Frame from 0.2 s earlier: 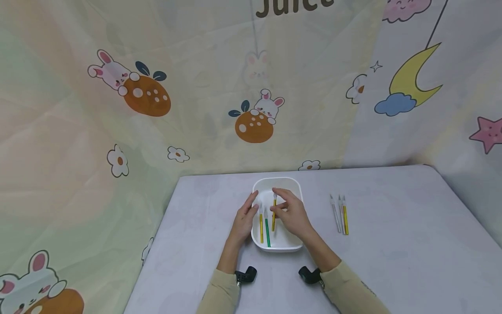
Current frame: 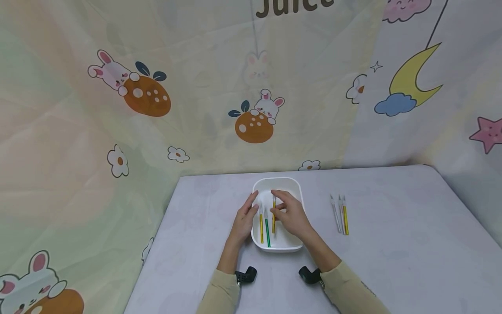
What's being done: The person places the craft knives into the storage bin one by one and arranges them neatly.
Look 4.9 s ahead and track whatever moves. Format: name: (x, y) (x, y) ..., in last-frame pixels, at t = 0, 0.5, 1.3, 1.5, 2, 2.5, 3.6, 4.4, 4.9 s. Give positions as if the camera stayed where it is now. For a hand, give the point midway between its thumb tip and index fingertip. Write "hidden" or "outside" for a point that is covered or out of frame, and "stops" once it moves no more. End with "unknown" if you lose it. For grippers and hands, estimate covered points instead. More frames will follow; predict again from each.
gold craft knife: (275, 213) (273, 216) (274, 224) (274, 225) (271, 227) stops
right hand: (272, 201) (271, 206) (270, 213) (270, 215) (269, 218) (267, 221) (268, 207) (293, 189) (301, 188)

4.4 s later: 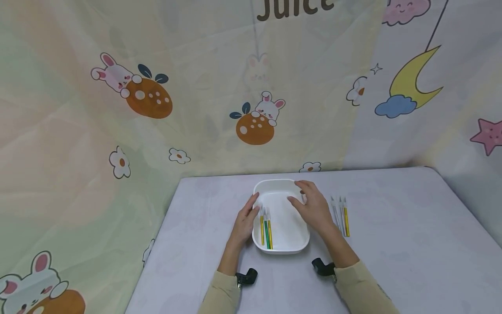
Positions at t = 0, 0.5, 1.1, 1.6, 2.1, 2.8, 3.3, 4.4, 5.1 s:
silver craft knife: (335, 215) hidden hidden hidden hidden hidden hidden (332, 216) (325, 216)
right hand: (294, 191) (302, 189) (311, 190) (316, 189) (321, 190) (328, 194) (329, 197) (323, 201) (319, 205)

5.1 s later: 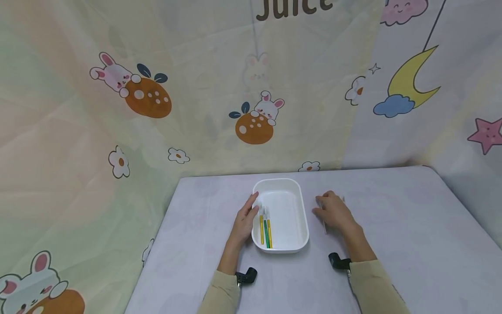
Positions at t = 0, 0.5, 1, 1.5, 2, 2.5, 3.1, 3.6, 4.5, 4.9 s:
silver craft knife: (324, 215) (323, 214) (322, 213) (321, 209) (318, 203) (315, 197) (309, 196) (301, 200) (289, 205) (285, 205)
right hand: (318, 204) (320, 203) (321, 200) (320, 194) (318, 189) (315, 185) (310, 184) (300, 188) (288, 193) (284, 192)

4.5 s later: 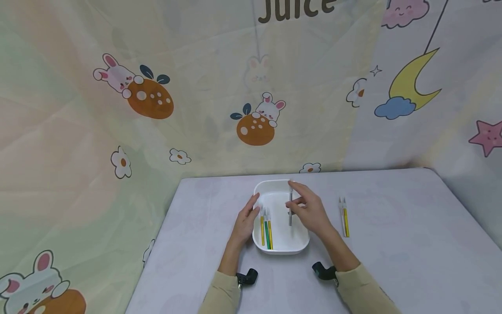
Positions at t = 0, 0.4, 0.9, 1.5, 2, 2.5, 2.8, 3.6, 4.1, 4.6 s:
silver craft knife: (290, 206) (286, 206) (279, 207) (275, 209) (275, 213) (274, 222) (274, 223) (272, 224) (272, 228) (272, 229)
right hand: (289, 194) (285, 193) (279, 196) (274, 198) (273, 203) (270, 210) (270, 212) (270, 216) (270, 220) (270, 224)

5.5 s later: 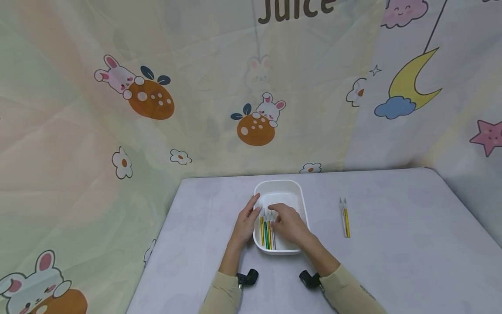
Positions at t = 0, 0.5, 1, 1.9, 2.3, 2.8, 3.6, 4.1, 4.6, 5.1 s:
right hand: (271, 218) (275, 201) (288, 193) (306, 187) (310, 187) (317, 186) (329, 186) (335, 189) (337, 191) (338, 197)

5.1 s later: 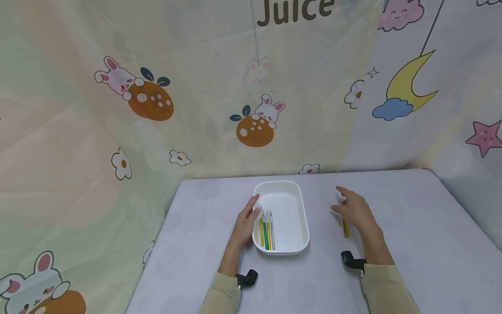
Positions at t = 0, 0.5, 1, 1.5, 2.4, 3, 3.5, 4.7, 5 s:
silver craft knife: (342, 219) (342, 219) (339, 219) (333, 220) (331, 217) (330, 215) (329, 214) (320, 201) (319, 199)
right hand: (337, 198) (335, 200) (332, 205) (327, 211) (329, 209) (330, 204) (328, 201) (321, 188) (320, 186)

